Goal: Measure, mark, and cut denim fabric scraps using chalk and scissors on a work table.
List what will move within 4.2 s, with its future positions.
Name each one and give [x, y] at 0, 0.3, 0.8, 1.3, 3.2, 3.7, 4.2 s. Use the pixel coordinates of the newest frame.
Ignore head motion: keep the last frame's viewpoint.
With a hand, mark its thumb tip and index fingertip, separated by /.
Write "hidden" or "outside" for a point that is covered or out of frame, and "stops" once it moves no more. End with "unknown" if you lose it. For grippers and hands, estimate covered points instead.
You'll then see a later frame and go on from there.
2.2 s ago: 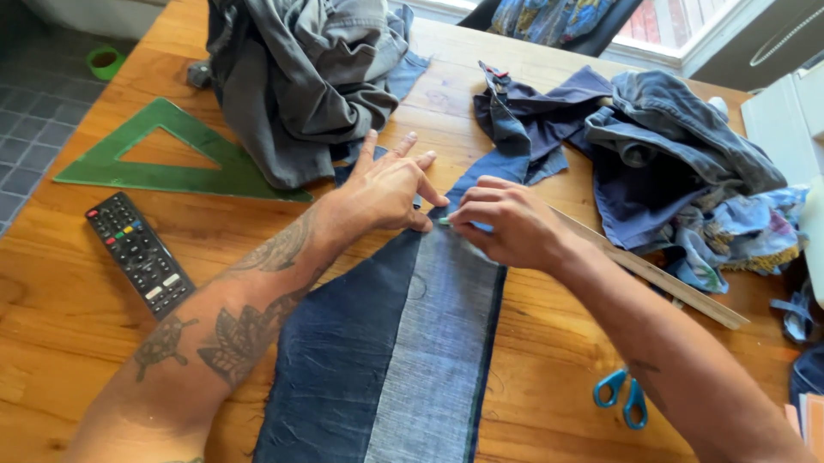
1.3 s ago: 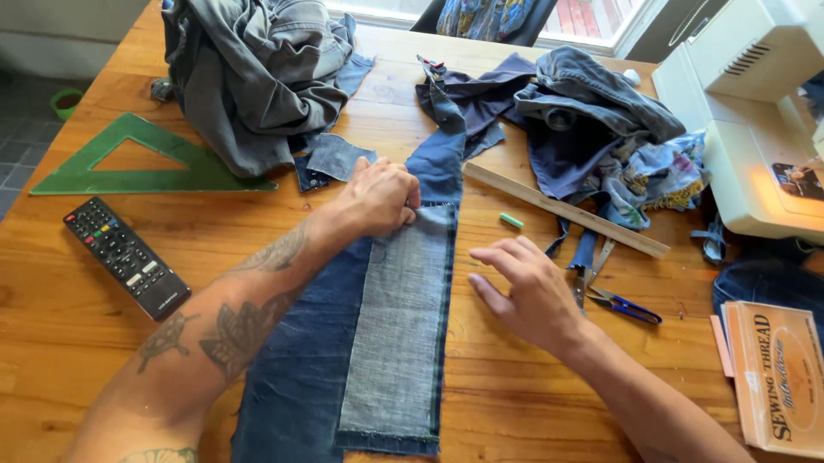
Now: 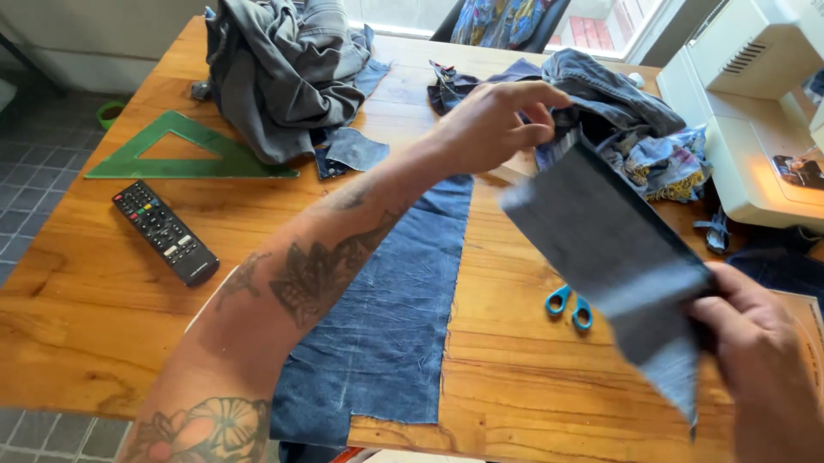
light blue denim strip: [615, 257] [666, 316] [669, 335] stops
large dark blue denim piece: [386, 302] [390, 285] [414, 262] [401, 270] [445, 262] [434, 266] [425, 260]
blue-handled scissors: [572, 293] [572, 293] [579, 307] [578, 362] hidden [463, 380] [450, 365]
left hand: [543, 129]/[555, 112] [456, 177]/[446, 159] [454, 140]/[441, 119] [363, 353]/[323, 331] [413, 318]/[425, 297] [407, 336]/[415, 315] [392, 325]/[399, 302]
right hand: [676, 309]/[659, 289] [700, 334]/[720, 300] [549, 330]/[571, 351] [608, 398]/[609, 350] unknown

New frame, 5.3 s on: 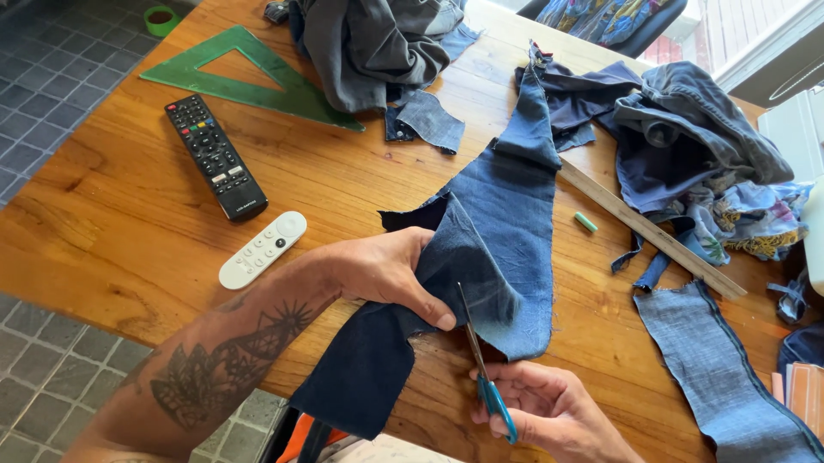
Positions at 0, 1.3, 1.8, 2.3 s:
large dark blue denim piece: [489, 257] [487, 274] [481, 289] [532, 219]
blue-handled scissors: [482, 369] [487, 422] [521, 425] [556, 429]
left hand: [449, 325]/[466, 297] [453, 356]/[458, 330] [452, 381]/[452, 358] [555, 169]/[559, 168]
right hand: [496, 418]/[474, 374] [534, 460]/[481, 417] unknown

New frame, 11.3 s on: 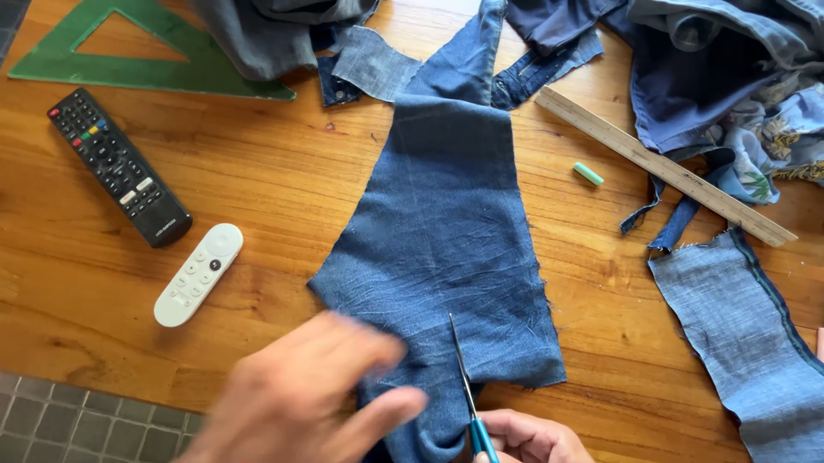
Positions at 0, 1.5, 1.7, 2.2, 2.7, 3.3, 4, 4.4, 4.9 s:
large dark blue denim piece: [444, 257] [450, 245] [449, 245] [440, 241] [451, 230] [493, 244] [497, 263] [493, 195] [472, 168]
blue-handled scissors: [470, 399] [465, 374] [466, 375] [508, 357] [566, 331] [567, 359] [486, 409] [522, 257] [506, 237]
left hand: [417, 398]/[378, 369] [462, 396]/[416, 242] [462, 399]/[416, 240] [439, 350]/[378, 253] [481, 420]/[438, 298] [349, 284]/[368, 231] [462, 267]/[466, 254] [491, 142]/[493, 132] [485, 190]/[486, 147]
right hand: [479, 460]/[458, 426] [469, 434]/[453, 408] [469, 438]/[454, 408] unknown

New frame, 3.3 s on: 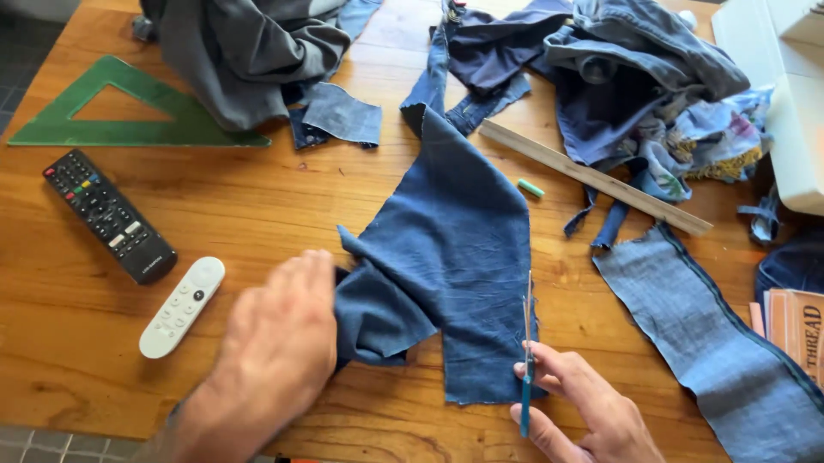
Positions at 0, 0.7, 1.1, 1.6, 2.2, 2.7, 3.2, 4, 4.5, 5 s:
large dark blue denim piece: [451, 257] [456, 274] [446, 215] [425, 194] [427, 197] [429, 193] [430, 198] [440, 204] [443, 212] [443, 222]
blue-handled scissors: [528, 354] [462, 413] [471, 262] [460, 249] [458, 254] [459, 256] [459, 261] [459, 257] stops
left hand: [323, 306]/[338, 257] [423, 279]/[428, 269] [436, 170]/[438, 162] [433, 209]/[436, 176] [442, 222]/[448, 222] [452, 234]/[446, 233] [451, 247]/[450, 238] [449, 253]/[455, 236] [449, 263]/[451, 245] [445, 278]/[438, 265]
right hand: [522, 413]/[526, 343] [514, 449]/[458, 444] [478, 313]/[450, 301] [473, 287]/[445, 274] [468, 304]/[444, 276] [468, 303]/[446, 282] [468, 311]/[447, 293] [470, 303]/[444, 284] [473, 302]/[446, 282] [478, 302]/[451, 280]

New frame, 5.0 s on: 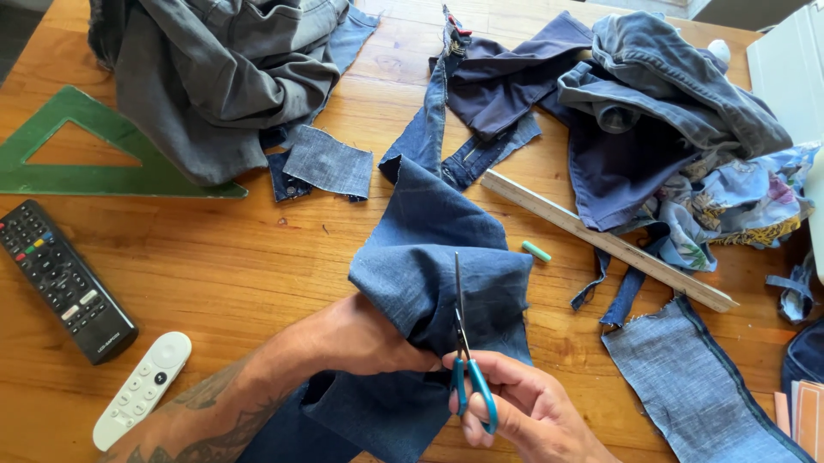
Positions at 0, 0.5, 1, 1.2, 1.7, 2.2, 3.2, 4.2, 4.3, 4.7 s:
large dark blue denim piece: [440, 289] [441, 287] [442, 287] [446, 287] [436, 301] [445, 286] [456, 290] [464, 296] stops
blue-handled scissors: [461, 337] [463, 335] [469, 329] [470, 328] [478, 333] [460, 344] [459, 338] [463, 329] stops
left hand: [439, 358]/[433, 336] [425, 375]/[419, 351] [423, 392]/[420, 360] [424, 397]/[427, 371] [343, 409]/[436, 355] [425, 296]/[422, 288] [458, 328]/[450, 280] [453, 349]/[444, 310] [453, 354]/[441, 314] [460, 357]/[443, 327]
right hand: [475, 402]/[446, 361] [478, 400]/[449, 360] [484, 395]/[454, 354] [489, 395]/[455, 351] [481, 407]/[458, 357] [467, 402]/[446, 367] [471, 400]/[446, 366] [476, 389]/[445, 356] [481, 385]/[444, 355] [482, 387]/[445, 355]

